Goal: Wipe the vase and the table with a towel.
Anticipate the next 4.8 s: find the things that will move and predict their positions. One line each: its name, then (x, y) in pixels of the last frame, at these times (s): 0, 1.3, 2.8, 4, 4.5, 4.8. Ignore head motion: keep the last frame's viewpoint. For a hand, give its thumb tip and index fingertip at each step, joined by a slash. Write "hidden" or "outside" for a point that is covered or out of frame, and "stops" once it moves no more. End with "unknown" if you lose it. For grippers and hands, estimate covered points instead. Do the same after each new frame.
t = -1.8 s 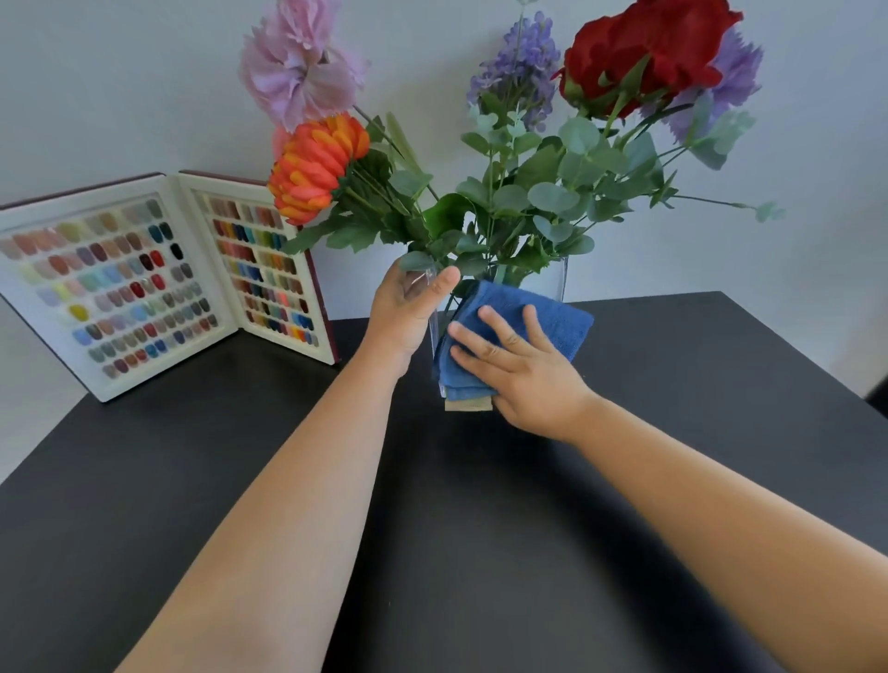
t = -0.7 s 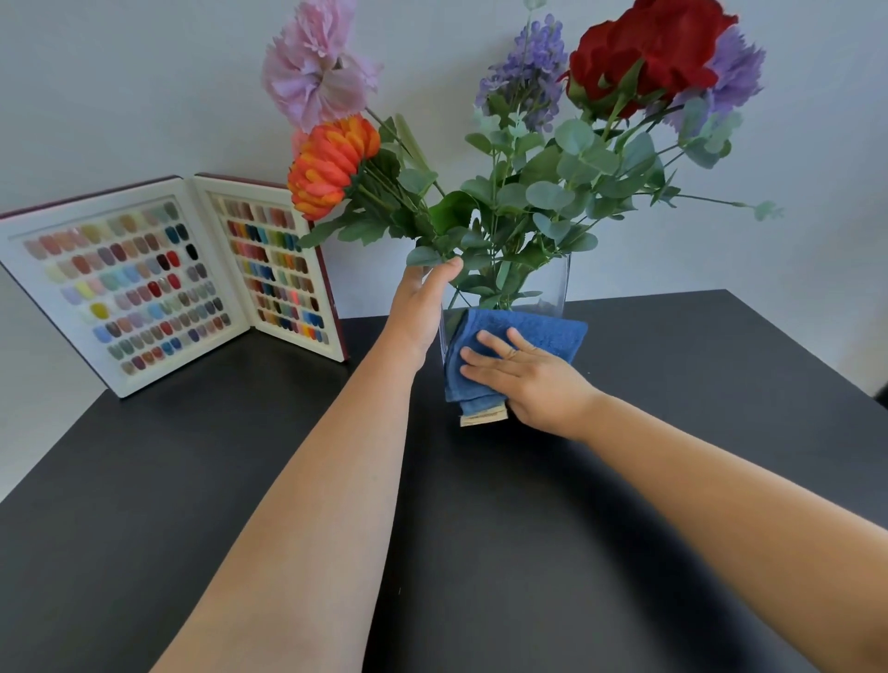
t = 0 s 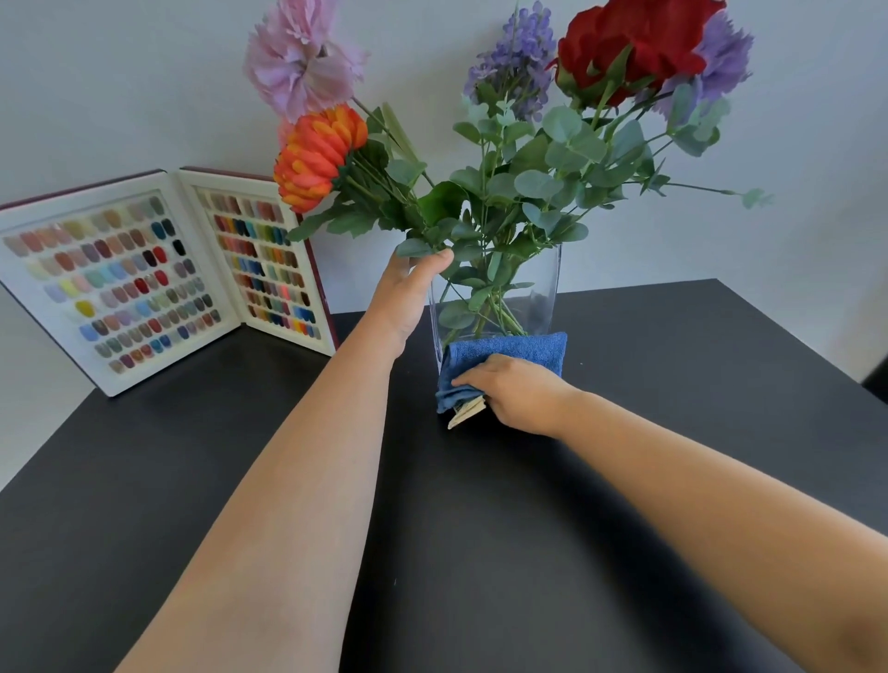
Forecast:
blue folded towel: (499, 369) (598, 305) (562, 361) (587, 368) (516, 368) (577, 355)
glass vase with flowers: (495, 308) (493, 306) (492, 307) (488, 302) (487, 270) (480, 267)
left hand: (448, 253)/(446, 250) (452, 245)/(442, 236) (451, 254)/(435, 235) (462, 248)/(437, 242) (457, 215)/(430, 212) (447, 212)/(421, 206)
right hand: (491, 389)/(453, 373) (614, 321)/(596, 285) (540, 378)/(511, 371) (572, 390)/(544, 383) (495, 393)/(465, 377) (549, 363)/(545, 376)

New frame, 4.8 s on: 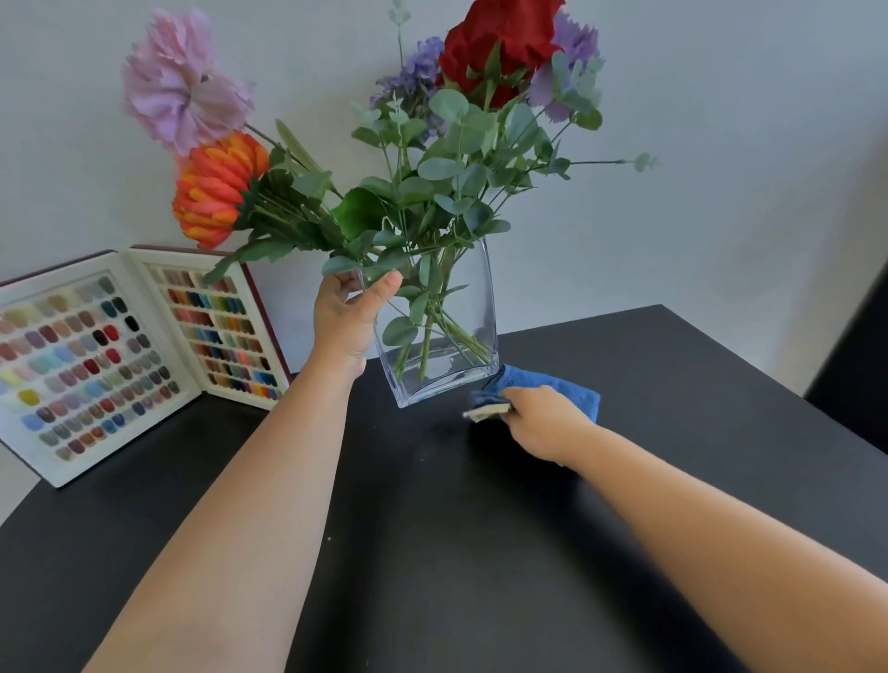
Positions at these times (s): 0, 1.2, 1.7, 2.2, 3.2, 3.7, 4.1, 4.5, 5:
blue folded towel: (536, 394) (459, 421) (605, 349) (543, 410) (578, 451) (507, 357) (514, 369) (516, 352) (481, 363)
glass vase with flowers: (431, 321) (457, 312) (439, 333) (437, 335) (447, 358) (444, 370) stops
left hand: (394, 274)/(371, 268) (415, 260)/(392, 254) (402, 284)/(379, 272) (400, 290)/(375, 278) (415, 318)/(394, 296) (410, 318)/(412, 301) stops
right hand: (510, 405)/(508, 418) (499, 412)/(497, 396) (648, 344)/(639, 315) (480, 431)/(492, 410) (565, 418)/(565, 435) (476, 365)/(479, 342) (483, 377)/(482, 360) (495, 330)/(491, 338) (462, 381)/(450, 365)

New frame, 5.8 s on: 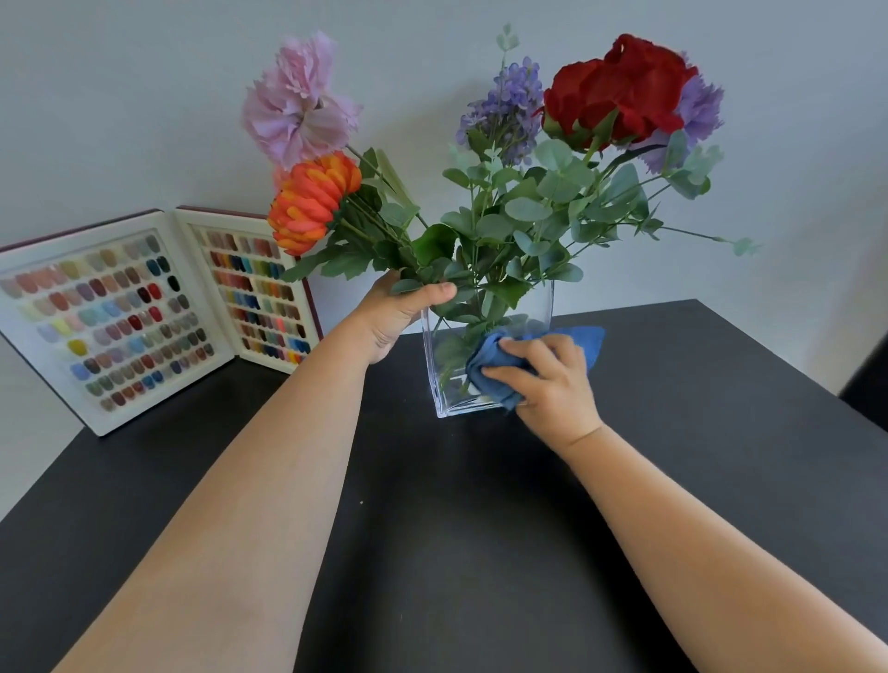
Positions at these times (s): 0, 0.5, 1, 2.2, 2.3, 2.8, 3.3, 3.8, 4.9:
blue folded towel: (527, 361) (515, 375) (490, 388) (514, 361) (523, 338) (568, 390) (567, 413) (519, 430) outside
left hand: (455, 294)/(452, 274) (456, 294)/(456, 273) (458, 295)/(461, 275) (458, 296)/(454, 266) (457, 291)/(456, 266) (458, 290)/(456, 269) (460, 292)/(456, 268) (432, 384)/(454, 369) outside
right hand: (505, 382)/(491, 367) (500, 413)/(478, 406) (482, 425)/(457, 423) (507, 376)/(486, 372) (513, 344)/(499, 337) (559, 409)/(528, 399) (565, 382)/(562, 367) (527, 383)/(516, 344) (25, 669)/outside

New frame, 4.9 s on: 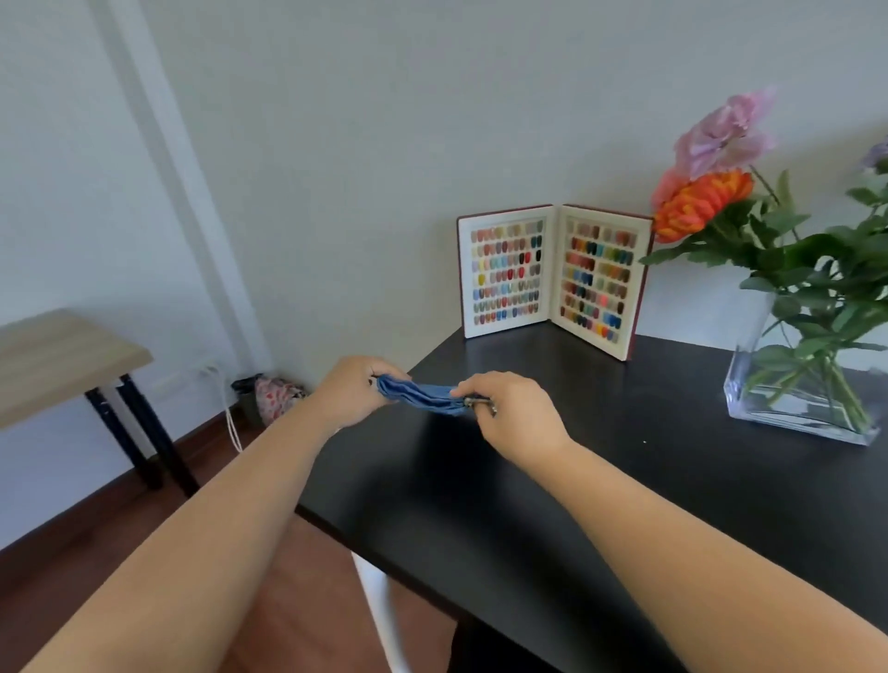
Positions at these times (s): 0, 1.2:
blue folded towel: (433, 395) (422, 469)
left hand: (395, 401)/(411, 389) (415, 458)/(411, 422)
right hand: (484, 403)/(452, 392) (431, 463)/(446, 429)

